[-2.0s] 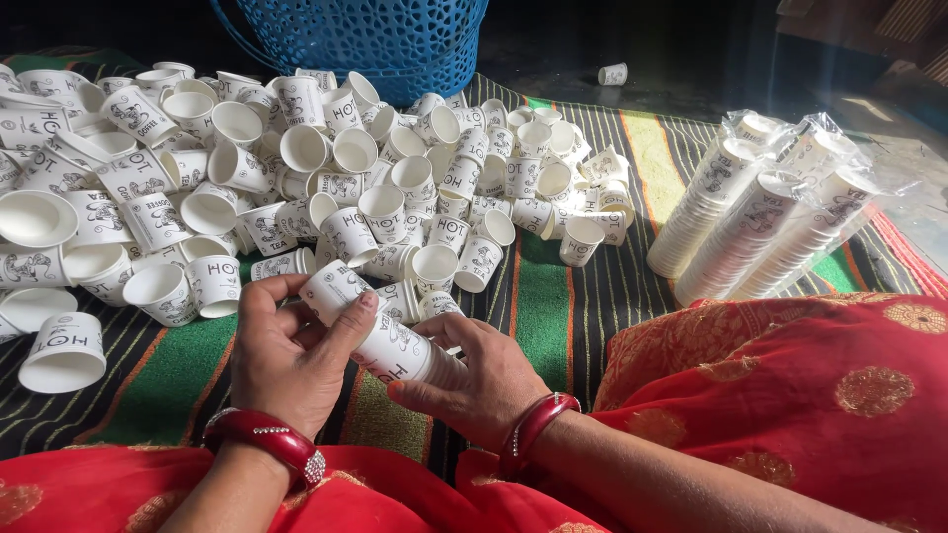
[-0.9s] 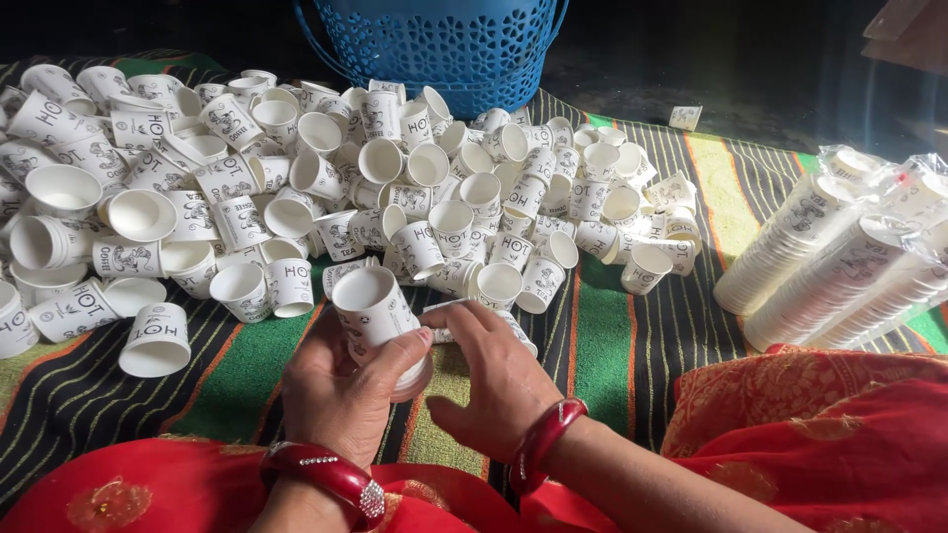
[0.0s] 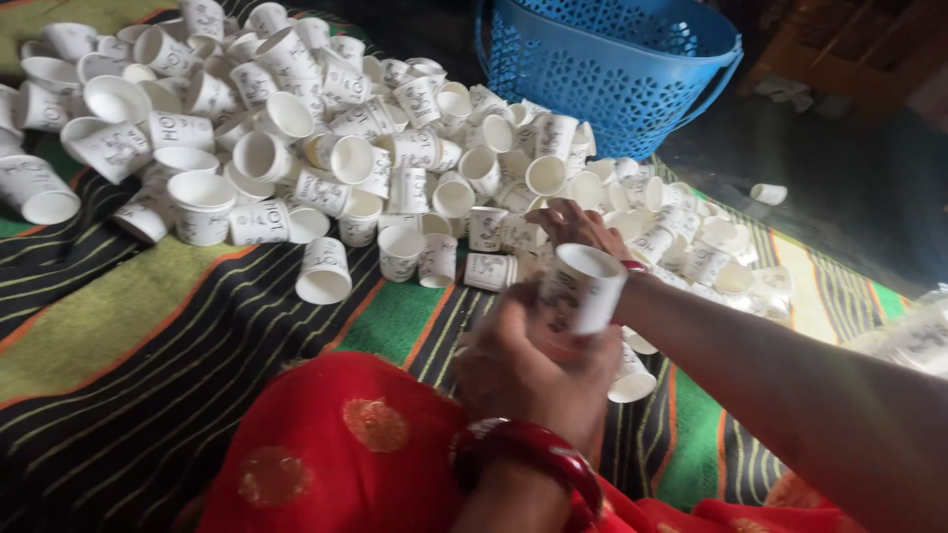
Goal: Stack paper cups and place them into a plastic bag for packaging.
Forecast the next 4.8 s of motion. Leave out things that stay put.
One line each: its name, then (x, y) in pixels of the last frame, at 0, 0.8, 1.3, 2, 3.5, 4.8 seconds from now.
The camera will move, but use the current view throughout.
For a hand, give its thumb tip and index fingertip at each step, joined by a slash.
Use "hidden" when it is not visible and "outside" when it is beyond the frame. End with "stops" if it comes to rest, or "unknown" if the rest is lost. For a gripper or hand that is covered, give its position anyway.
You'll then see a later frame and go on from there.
stack of nested paper cups: (575, 301) (455, 291) (497, 291) (556, 291) (551, 324) (600, 316)
white printed paper cup: hidden (514, 288) (521, 223) (616, 283) (652, 282) hidden
left hand: (608, 336)/(531, 294) (501, 309)/(451, 294) unknown
right hand: (539, 260)/(528, 217) (495, 299)/(524, 264) (495, 223)/(554, 232) (616, 266)/(623, 261) (662, 271)/(664, 267) unknown

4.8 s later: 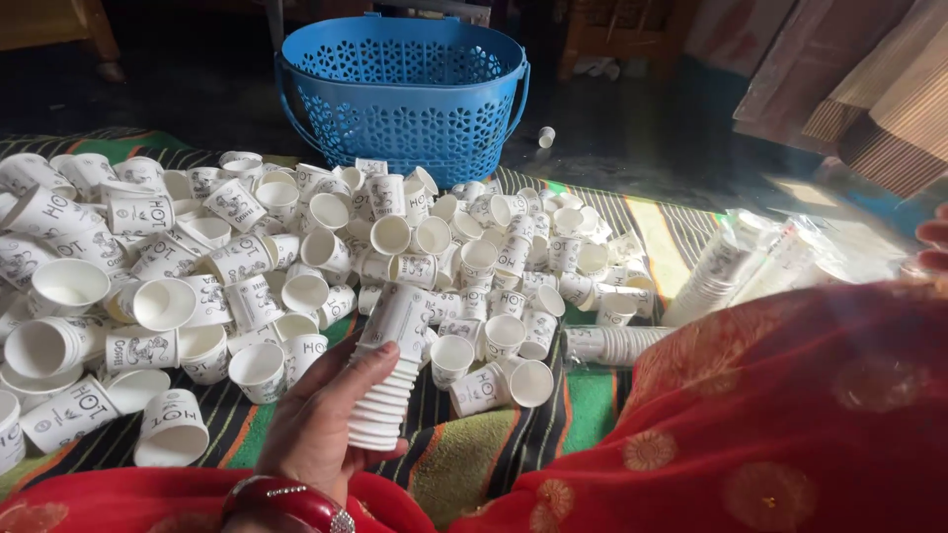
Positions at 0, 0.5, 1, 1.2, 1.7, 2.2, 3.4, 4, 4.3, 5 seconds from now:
stack of nested paper cups: (388, 367) (400, 368) (391, 376) (397, 380) (397, 374) (405, 373) (405, 372) (377, 365) (354, 295) (373, 392)
plastic-wrapped sleeve of cups: (619, 345) (619, 345) (619, 345) (619, 345) (626, 352) (742, 317) (749, 384) stops
left hand: (386, 345)/(386, 344) (399, 343)/(399, 338) (391, 353)/(389, 352) (398, 364)/(394, 354) (400, 355)/(397, 354) (399, 359)/(404, 360) (402, 350)/(401, 365) (368, 345)/(373, 350) (344, 278)/(361, 290) (366, 380)/(371, 373)

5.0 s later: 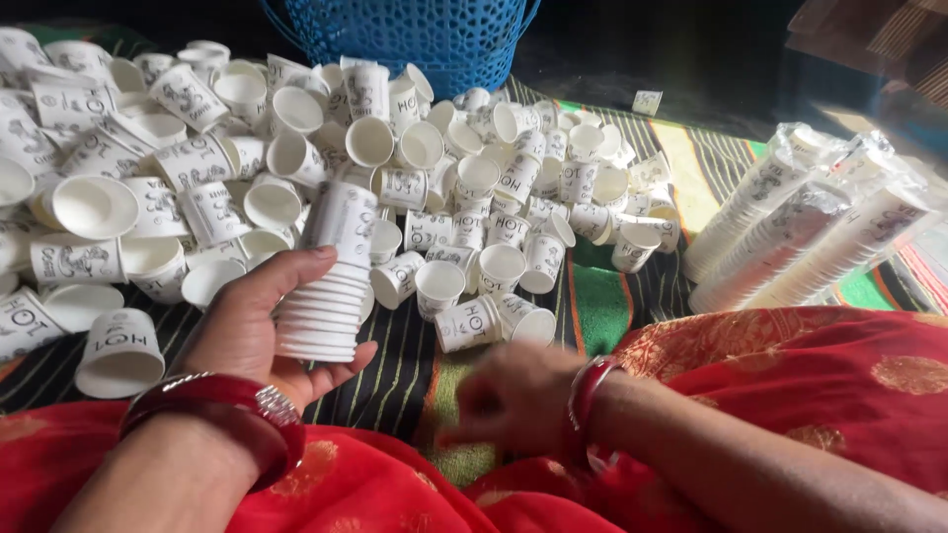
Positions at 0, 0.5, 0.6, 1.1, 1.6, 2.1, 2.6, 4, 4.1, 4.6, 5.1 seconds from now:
stack of nested paper cups: (329, 272) (355, 287) (359, 286) (359, 294) (359, 292) (354, 288) (358, 291) (369, 300) (370, 300) (343, 270) (349, 275)
white printed paper cup: (467, 324) (467, 324) (467, 324) (428, 351) (420, 351) (426, 285) (462, 205) (414, 221) (413, 223) (368, 199) (378, 205)
left hand: (317, 254)/(329, 256) (355, 263)/(362, 278) (358, 261)/(364, 281) (364, 266)/(369, 283) (364, 267)/(361, 279) (355, 263)/(356, 275) (359, 272)/(362, 276) (371, 293)/(377, 260) (377, 290)/(379, 257) (336, 250)/(343, 243) (340, 252)/(351, 251)
right hand: (449, 430)/(484, 425) (472, 314)/(500, 272) (462, 322)/(485, 282) (447, 362)/(411, 323) (423, 388)/(422, 321) (410, 318)/(440, 243) (433, 231)/(483, 184) (412, 248)/(422, 192) (410, 248)/(419, 194) (404, 330)/(399, 273) (398, 392)/(383, 338)

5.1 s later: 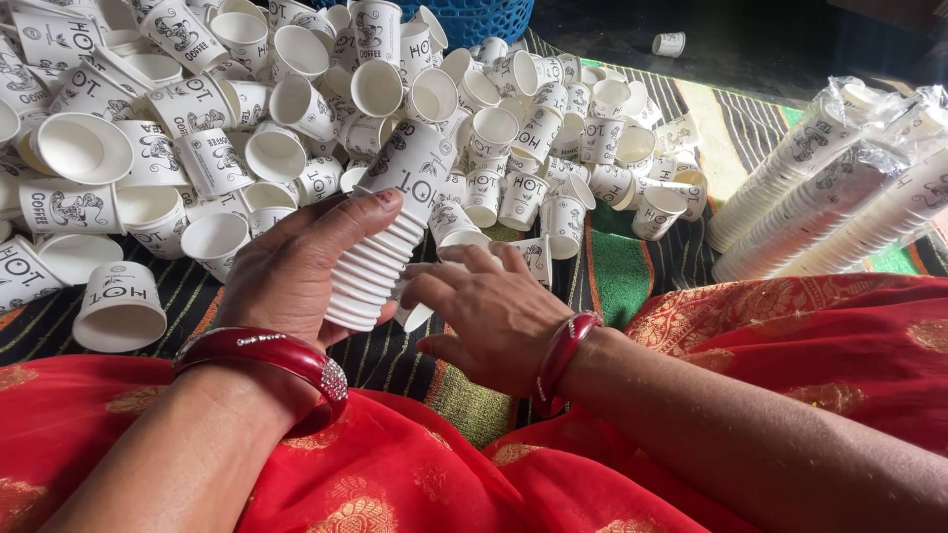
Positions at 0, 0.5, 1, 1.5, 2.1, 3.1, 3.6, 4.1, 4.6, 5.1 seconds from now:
stack of nested paper cups: (385, 227) (387, 233) (390, 237) (386, 234) (398, 246) (393, 237) (396, 233) (397, 233) (400, 236) (405, 253)
white printed paper cup: (413, 161) (416, 170) (418, 177) (415, 173) (428, 190) hidden hidden hidden hidden hidden
white printed paper cup: (415, 306) (422, 294) (430, 317) (500, 174) (496, 160) (425, 172) (427, 167) (430, 170) (431, 172) (443, 195)
white printed paper cup: (472, 264) (472, 264) (472, 264) (472, 264) (472, 264) (472, 264) (468, 261) (487, 206) (517, 150) (488, 145)
left hand: (380, 200)/(386, 204) (386, 207)/(392, 215) (390, 211)/(395, 215) (387, 207)/(388, 213) (407, 224)/(412, 221) (394, 211)/(397, 216) (395, 210)/(398, 223) (397, 208)/(399, 220) (399, 212)/(400, 217) (413, 225)/(416, 231)
right hand: (422, 353)/(409, 300) (417, 322)/(441, 313) (430, 356)/(436, 291) (482, 177)/(513, 183) (493, 159)/(506, 140) (493, 193)/(501, 165) (452, 294)/(466, 232) (481, 236)/(518, 188) (493, 162)/(540, 122) (483, 140)/(507, 133)

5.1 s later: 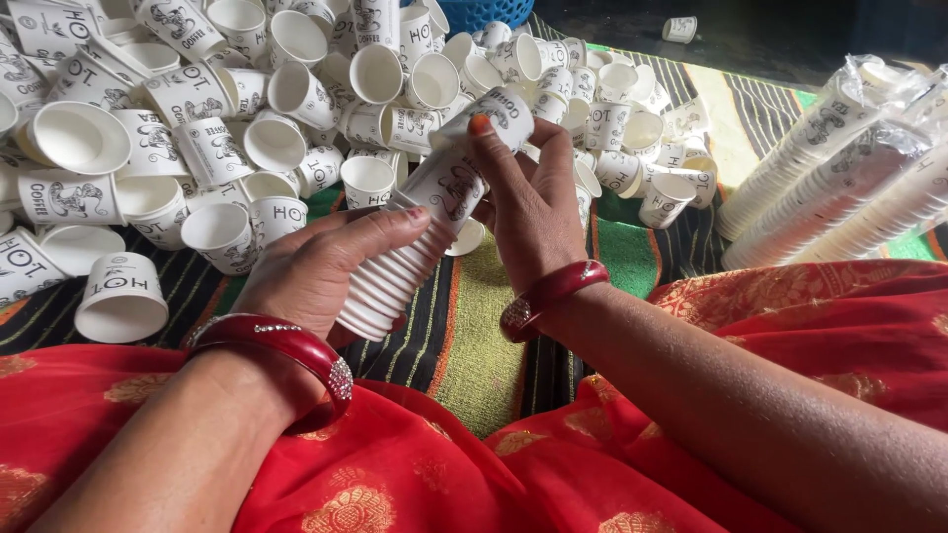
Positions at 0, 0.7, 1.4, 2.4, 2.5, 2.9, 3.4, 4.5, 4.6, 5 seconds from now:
stack of nested paper cups: (406, 244) (399, 221) (430, 241) (413, 232) (409, 232) (407, 234) (405, 234) (398, 223) (398, 221) (403, 214)
white printed paper cup: (489, 126) (432, 149) (465, 181) (449, 166) (446, 166) (445, 170) (442, 168) hidden hidden hidden
white printed paper cup: (464, 232) (464, 232) hidden hidden (470, 130) (498, 113) (497, 119) (433, 145) (429, 147) (410, 170)
left hand: (413, 215)/(418, 221) (390, 194)/(402, 206) (423, 217)/(437, 241) (404, 206)/(418, 227) (403, 206)/(416, 225) (408, 208)/(410, 230) (405, 207)/(412, 225) (391, 199)/(397, 218) (391, 195)/(398, 217) (398, 189)/(406, 212)
right hand: (486, 127)/(511, 120) (486, 181)/(479, 156) (457, 223)/(479, 187) (480, 170)/(468, 113) (498, 169)/(482, 93) (525, 97)/(531, 85) (510, 89)/(514, 86) (489, 94)/(481, 107) (504, 105)/(502, 113) (507, 240)/(535, 191)

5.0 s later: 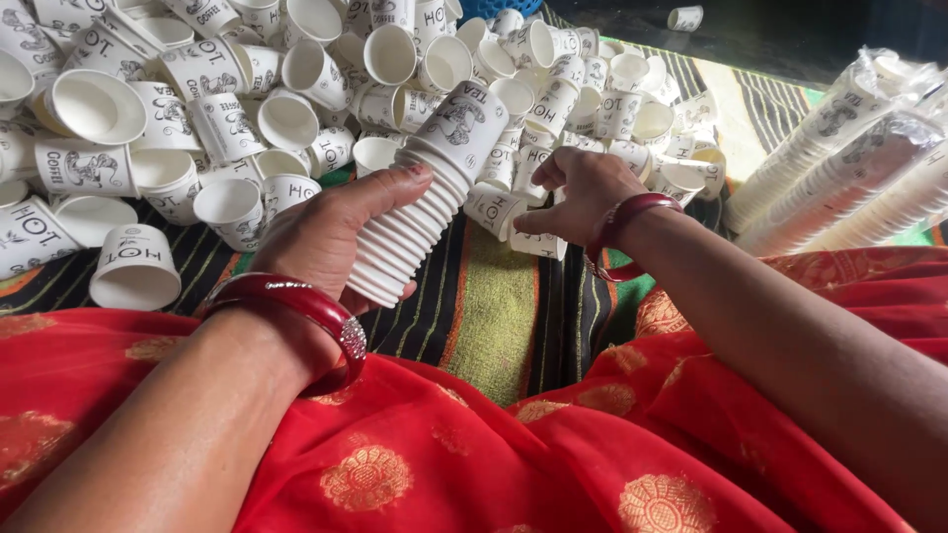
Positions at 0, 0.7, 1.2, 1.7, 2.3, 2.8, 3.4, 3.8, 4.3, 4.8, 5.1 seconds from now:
white printed paper cup: (538, 237) (524, 163) (545, 83) (557, 67) (499, 93) (481, 121) (489, 126) (482, 126) (485, 128) stops
white printed paper cup: (493, 210) (493, 210) (493, 210) (493, 210) (493, 210) (493, 210) (493, 210) (493, 210) (487, 218) (490, 214) (507, 174)
left hand: (422, 170)/(427, 195) (423, 176)/(422, 201) (425, 178)/(421, 200) (429, 180)/(423, 205) (427, 177)/(427, 197) (426, 176)/(424, 197) (431, 176)/(429, 203) (428, 176)/(428, 200) (430, 182)/(425, 203) (431, 187)/(420, 216) (434, 184)/(427, 206)
right hand: (521, 227)/(548, 180) (503, 141)/(534, 128) (553, 46)/(566, 52) (554, 44)/(565, 42) (491, 77)/(484, 78) (475, 99)/(468, 109) (489, 188)/(513, 148) (475, 246)/(486, 194) (472, 246)/(487, 218) (464, 243)/(491, 197) (501, 142)/(514, 120)

